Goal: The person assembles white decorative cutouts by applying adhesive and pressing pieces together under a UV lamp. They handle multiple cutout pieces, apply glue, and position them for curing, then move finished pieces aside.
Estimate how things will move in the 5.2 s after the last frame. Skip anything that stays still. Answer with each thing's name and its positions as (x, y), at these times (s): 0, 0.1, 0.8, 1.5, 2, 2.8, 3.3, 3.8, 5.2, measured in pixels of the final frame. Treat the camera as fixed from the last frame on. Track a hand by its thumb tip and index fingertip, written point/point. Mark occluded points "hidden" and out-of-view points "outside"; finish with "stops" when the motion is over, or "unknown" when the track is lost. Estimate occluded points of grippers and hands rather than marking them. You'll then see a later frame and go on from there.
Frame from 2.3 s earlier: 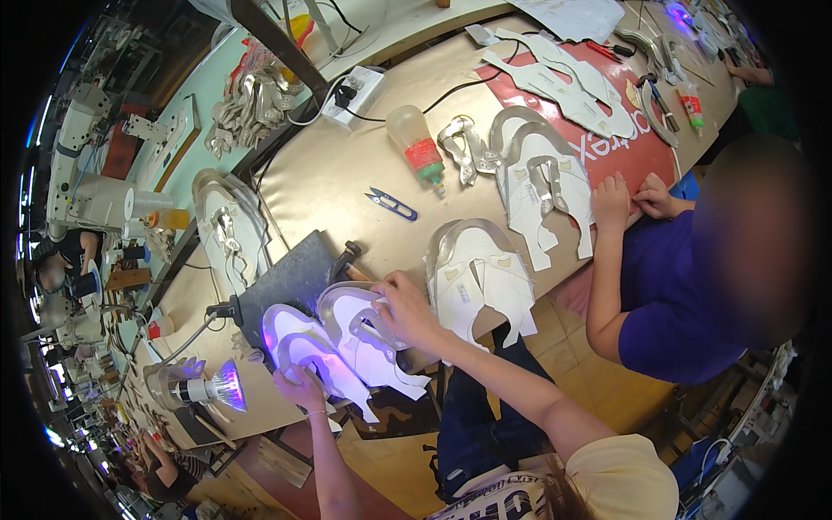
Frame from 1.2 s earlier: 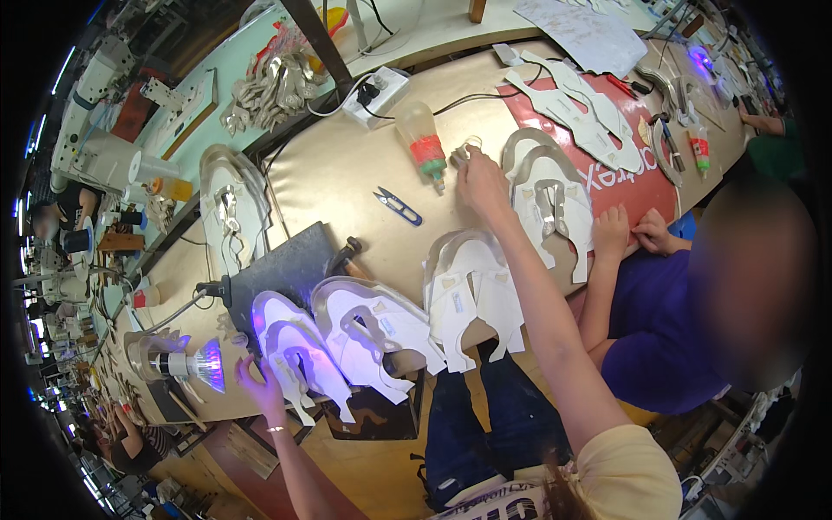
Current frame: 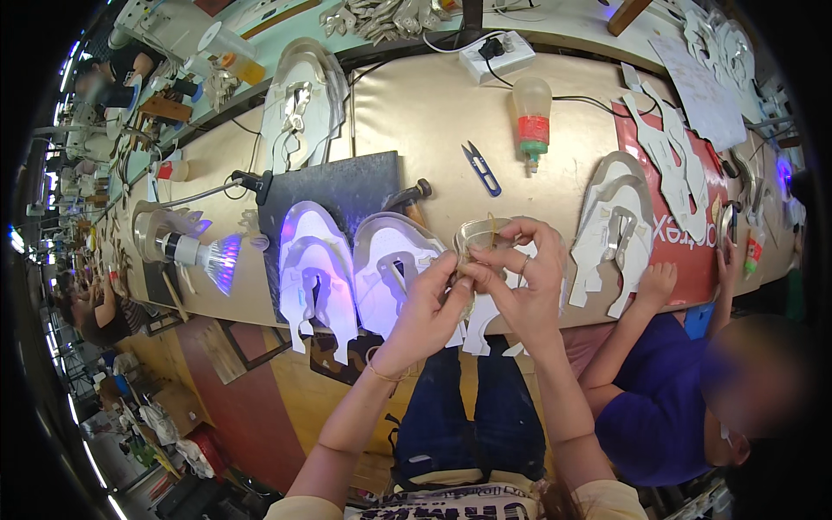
bundle of beige trim pieces: (476, 244) (474, 255) (471, 270) (491, 272) (601, 261) (622, 264) (605, 264) (566, 244) (539, 256)
left hand: (467, 283)/(479, 263) (468, 289)/(481, 274) (461, 285)/(480, 285) (469, 270)/(470, 277) (579, 266)/(577, 254) (620, 258)/(604, 264) (598, 278)/(588, 278) (559, 282)/(550, 272) (531, 248)/(532, 258)
right hand: (470, 271)/(478, 242) (479, 259)/(485, 236) (487, 280)/(485, 257) (545, 253)/(522, 267) (619, 267)/(620, 275) (642, 252)/(641, 281) (621, 269)/(629, 292) (569, 282)/(581, 273) (650, 259)/(662, 260)

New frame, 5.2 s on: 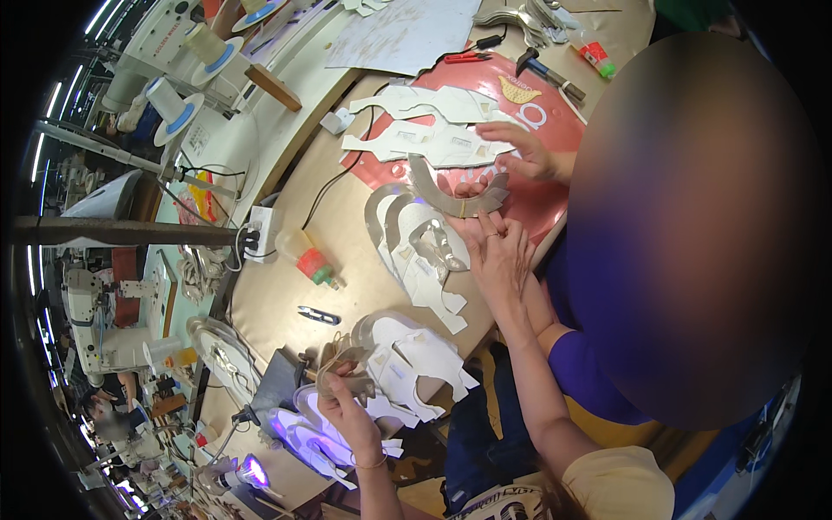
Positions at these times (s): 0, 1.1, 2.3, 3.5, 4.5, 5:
bundle of beige trim pieces: (341, 370) (357, 380) hidden hidden hidden hidden
white shoe upper with beige rim: (313, 407) (313, 407) (313, 407) (297, 400) (272, 414) (272, 414)
white shoe upper with beige rim: (410, 361) (410, 361) (410, 361) (410, 361) (394, 372) (341, 409)
left hand: (328, 374)/(350, 367) (363, 386)/(368, 368) (267, 513)/(260, 500) outside (349, 442)/(333, 434) (357, 440)/(344, 439)
right hand: (477, 232)/(490, 217) (356, 366)/(339, 353) (415, 281)/(411, 272) (301, 347)/(306, 339) (435, 337)/(427, 338) (370, 337)/(341, 317)

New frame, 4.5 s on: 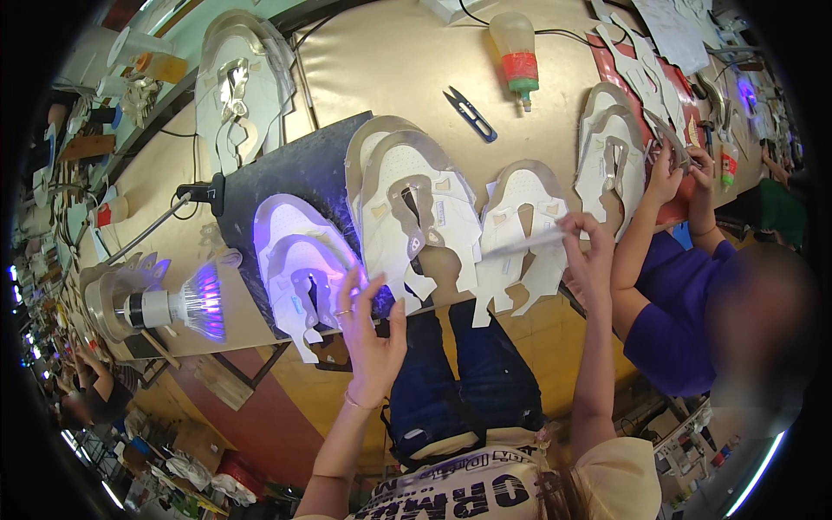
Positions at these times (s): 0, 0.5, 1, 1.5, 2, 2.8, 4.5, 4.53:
white shoe upper with beige rim: (412, 208) (412, 208) (407, 203) (396, 89) stops
white shoe upper with beige rim: (526, 239) (437, 247) (464, 331) (415, 237) (415, 258) (340, 262) (427, 213) (430, 212)
white shoe upper with beige rim: (309, 286) (309, 286) (309, 286) (309, 286) (309, 286) (309, 286) (344, 285) (343, 284)
small hammer with wooden handle: (402, 160) (402, 160) (402, 160) (402, 160) (425, 183) (541, 36) stops
left hand: (397, 301)/(379, 279) (399, 301)/(397, 294) (422, 401)/(376, 404) (378, 278)/(371, 266) (384, 306)/(375, 292) outside/(596, 517) (305, 273)/(302, 273) (308, 273)/(305, 273)
right hand: (570, 232)/(567, 227) (533, 186)/(523, 141) (432, 148)/(434, 137) (467, 71)/(476, 56) (450, 182)/(435, 168) (589, 32)/(601, 10) (461, 160)/(475, 153) (464, 158)/(477, 151)

